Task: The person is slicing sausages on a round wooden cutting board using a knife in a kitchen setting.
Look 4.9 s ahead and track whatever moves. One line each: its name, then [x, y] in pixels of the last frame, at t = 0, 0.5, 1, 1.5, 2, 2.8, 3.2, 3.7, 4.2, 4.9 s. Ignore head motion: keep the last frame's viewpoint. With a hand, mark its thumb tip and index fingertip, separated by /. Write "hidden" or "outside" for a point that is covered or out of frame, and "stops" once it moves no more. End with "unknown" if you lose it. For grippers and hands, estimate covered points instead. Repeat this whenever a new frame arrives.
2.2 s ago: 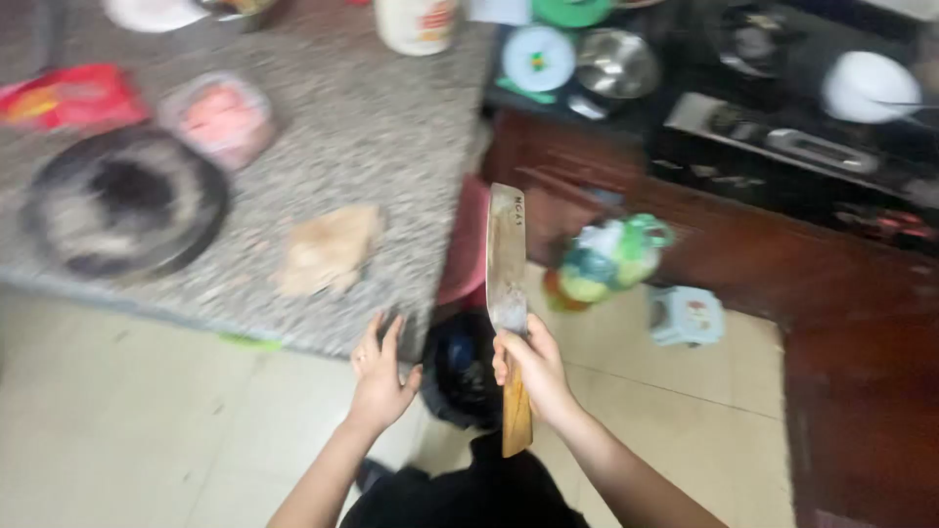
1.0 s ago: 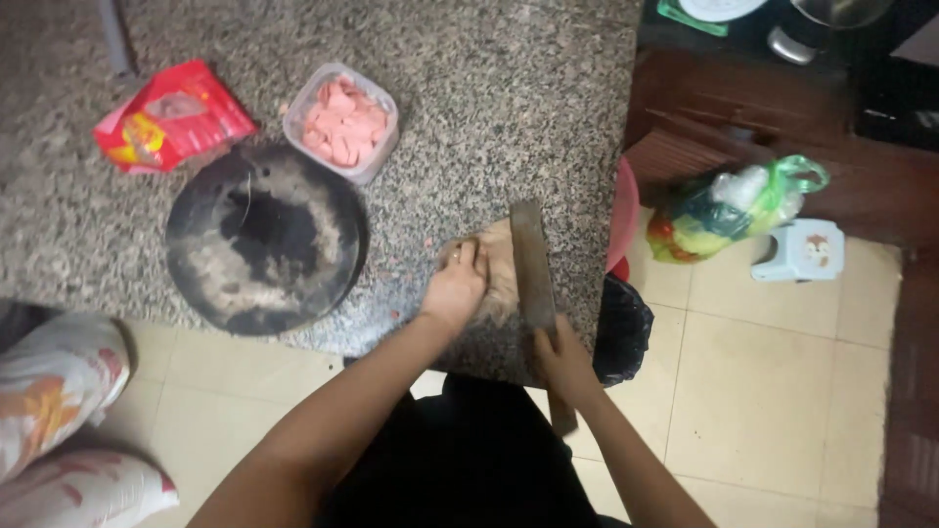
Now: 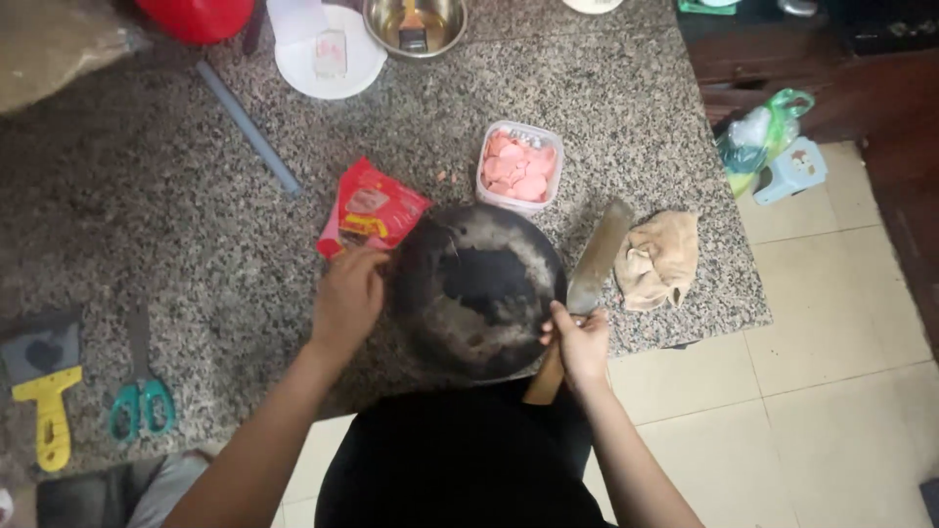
red sausage package: [373, 210] [397, 206] [398, 197] [407, 230] [399, 230] [358, 202] [353, 203] [348, 194] [355, 186] [358, 197]
pink sausage: hidden hidden hidden hidden hidden hidden hidden hidden [373, 229] [462, 249]
left hand: [375, 272]/[381, 260] [405, 269]/[379, 227] [411, 269]/[414, 211] [407, 213]/[399, 192] [383, 198]/[374, 189] [381, 262]/[380, 258] [378, 251]/[376, 237] [379, 235]/[378, 227] [382, 235]/[375, 227] [464, 251]/[472, 225]

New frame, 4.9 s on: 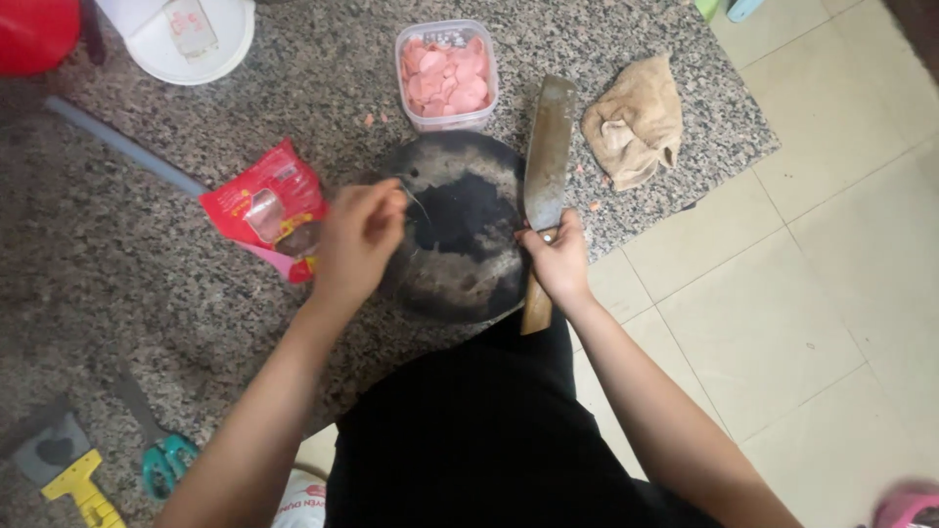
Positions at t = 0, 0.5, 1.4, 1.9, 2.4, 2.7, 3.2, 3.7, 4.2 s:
cleaver with wooden handle: [543, 202] [517, 182] [478, 221] [461, 201] [503, 224] [547, 212] [475, 209] [469, 219] [479, 235]
pink sausage: [387, 208] [449, 196] [450, 201] [453, 201] [452, 205] [452, 195] stops
left hand: [391, 210]/[387, 179] [460, 199]/[456, 195] [449, 211]/[455, 210] [452, 211]/[452, 211] [442, 222]/[450, 204] [449, 211]/[457, 191] [451, 212]/[455, 203] [437, 208]/[436, 207] [446, 203]/[442, 206]
right hand: [523, 232]/[538, 216] [514, 240]/[526, 226] [510, 275]/[503, 233] [487, 242]/[477, 208] [522, 271]/[515, 240] [556, 259]/[556, 231] [495, 260]/[493, 222] [491, 259]/[486, 223] [507, 283]/[502, 242]

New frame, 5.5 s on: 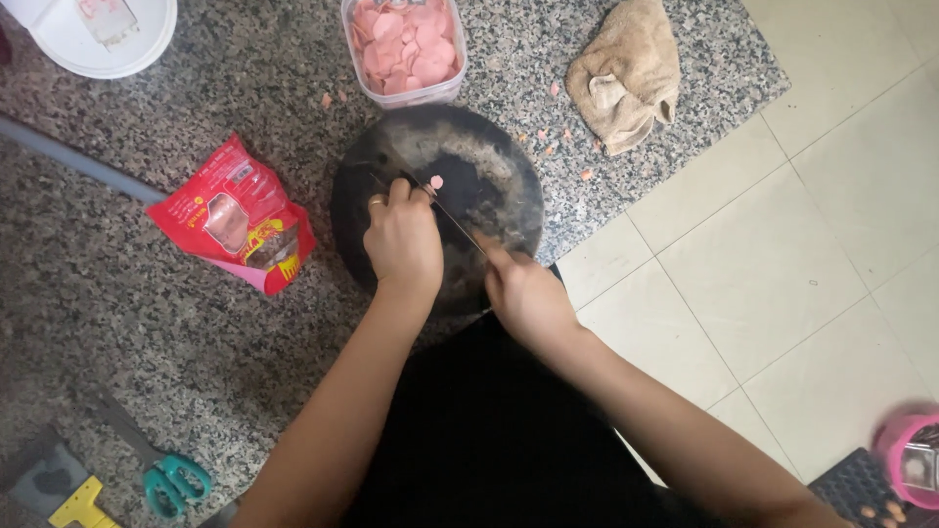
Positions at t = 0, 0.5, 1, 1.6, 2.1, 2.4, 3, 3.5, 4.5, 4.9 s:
cleaver with wooden handle: [459, 226] [452, 216] [447, 210] [450, 215] [456, 223] [463, 229] [448, 215] [457, 221] [457, 224] [445, 213]
right hand: [491, 271]/[479, 229] [487, 261]/[475, 222] [475, 251]/[462, 214] [479, 254]/[467, 217] [488, 264]/[474, 227] [496, 274]/[483, 236] [474, 250]/[461, 215] [486, 263]/[473, 226] [487, 265]/[474, 227] [471, 247]/[457, 212]

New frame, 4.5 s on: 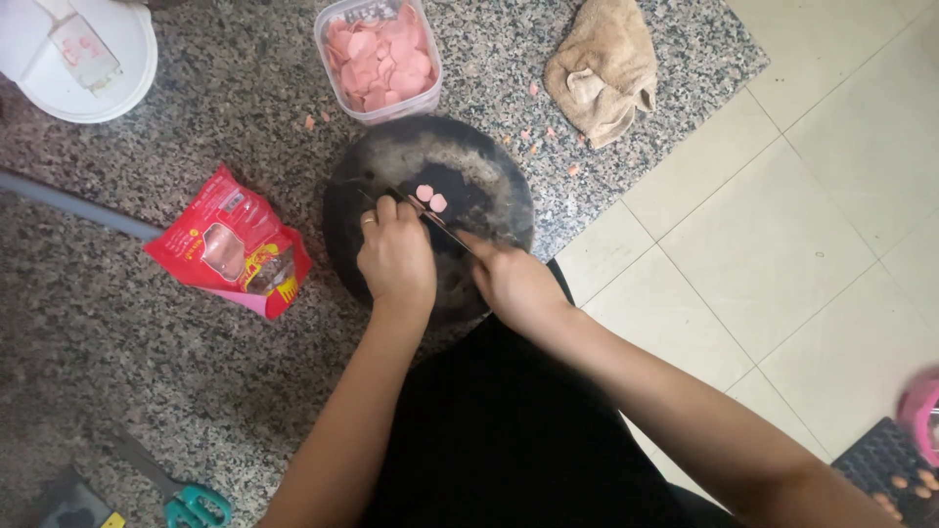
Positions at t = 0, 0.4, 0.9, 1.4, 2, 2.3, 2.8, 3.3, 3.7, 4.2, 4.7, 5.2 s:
right hand: [478, 267]/[461, 230] [460, 251]/[444, 217] [489, 275]/[473, 239] [467, 257]/[451, 223] [469, 259]/[453, 224] [463, 254]/[446, 221] [489, 274]/[474, 238] [469, 258]/[452, 226] [496, 276]/[478, 240] [469, 255]/[451, 222] [496, 273]/[477, 239] [464, 267]/[447, 233]

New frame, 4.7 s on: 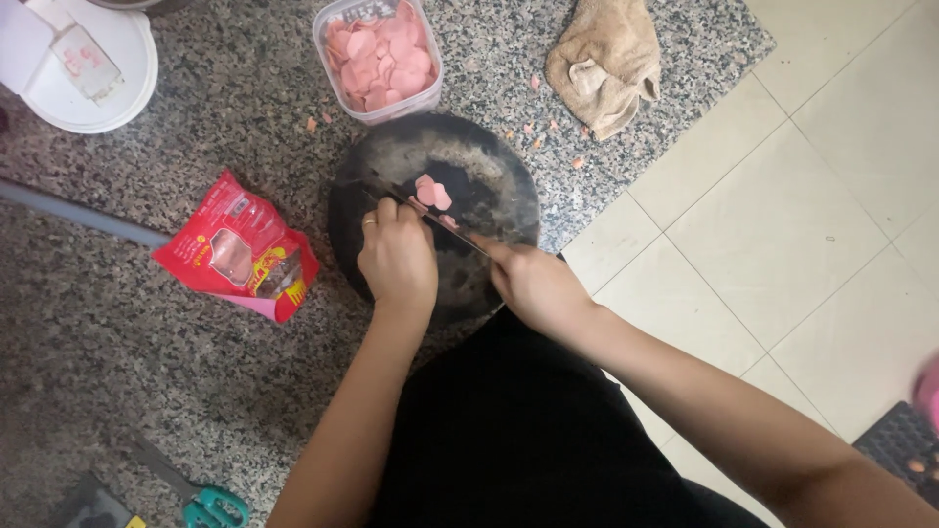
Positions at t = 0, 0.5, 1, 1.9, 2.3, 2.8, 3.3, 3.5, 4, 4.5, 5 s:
cleaver with wooden handle: [455, 232] [433, 231] [413, 222] [471, 238] [508, 203] [532, 176] [538, 181] stops
clear plastic tub of sausage slices: [377, 59] [377, 59] [377, 59] [377, 59] [377, 59] [377, 59] [377, 59] [377, 59] [386, 60] [334, 79] [248, 97]
pink sausage: [415, 210] [412, 219] [409, 226] [405, 235] stops
small bunch of sausage slices: [433, 194] [433, 194] [433, 194] [433, 194] [433, 194] [450, 182] [458, 171] [416, 74] hidden hidden hidden
left hand: [416, 218]/[410, 222] [412, 228]/[406, 232] [407, 233]/[403, 228] [443, 216]/[430, 214] [408, 170]/[395, 168] [457, 203]/[455, 164] [461, 188]/[460, 177] [434, 96]/[424, 83] [366, 52]/[361, 46] [326, 90]/[314, 106] [246, 121]/[248, 142]
right hand: [494, 268]/[474, 234] [463, 262]/[444, 229] [444, 250]/[428, 224] [489, 264]/[484, 227] [529, 239]/[529, 215] [540, 207]/[554, 197] stops

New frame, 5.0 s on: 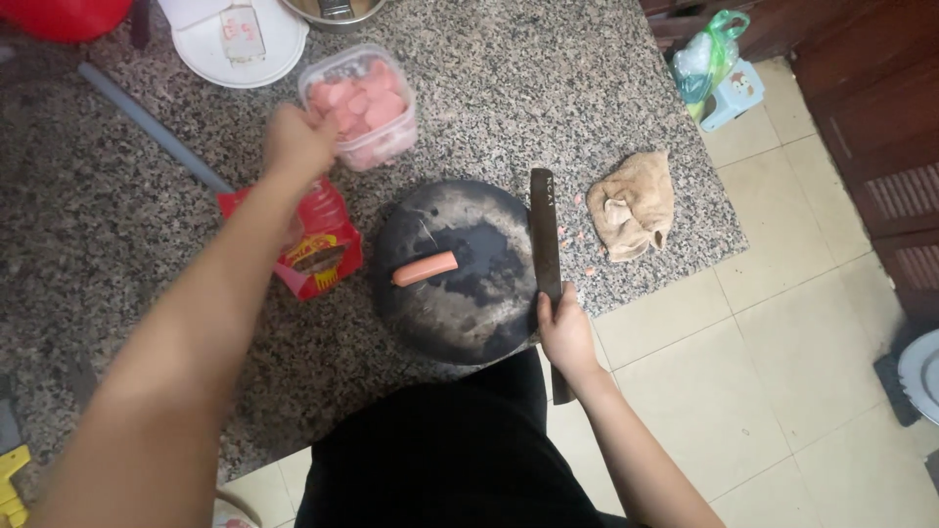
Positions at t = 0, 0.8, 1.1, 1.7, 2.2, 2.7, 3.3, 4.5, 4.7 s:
cleaver with wooden handle: [547, 271] [552, 272] [551, 274] [552, 271] [553, 276] [602, 276] [625, 281] [517, 243] [518, 254]
clear plastic tub of sausage slices: [359, 106] [307, 115] [286, 124] [283, 124] [283, 124] [283, 124] [283, 124] [271, 122] [279, 128]
left hand: [337, 122]/[325, 138] [368, 146]/[373, 141] [376, 158]/[372, 152] [388, 165]/[381, 160] [375, 157]/[368, 153] [409, 182]/[409, 179] [456, 173]/[460, 171] [263, 172]/[255, 137] [286, 167]/[282, 158]
right hand: [543, 295]/[555, 292] [546, 296]/[557, 293] [546, 297]/[560, 291] [546, 297]/[560, 291] [547, 296]/[552, 295] [587, 296]/[589, 303] [608, 299]/[607, 305] [505, 259]/[508, 265] [506, 265]/[509, 271]

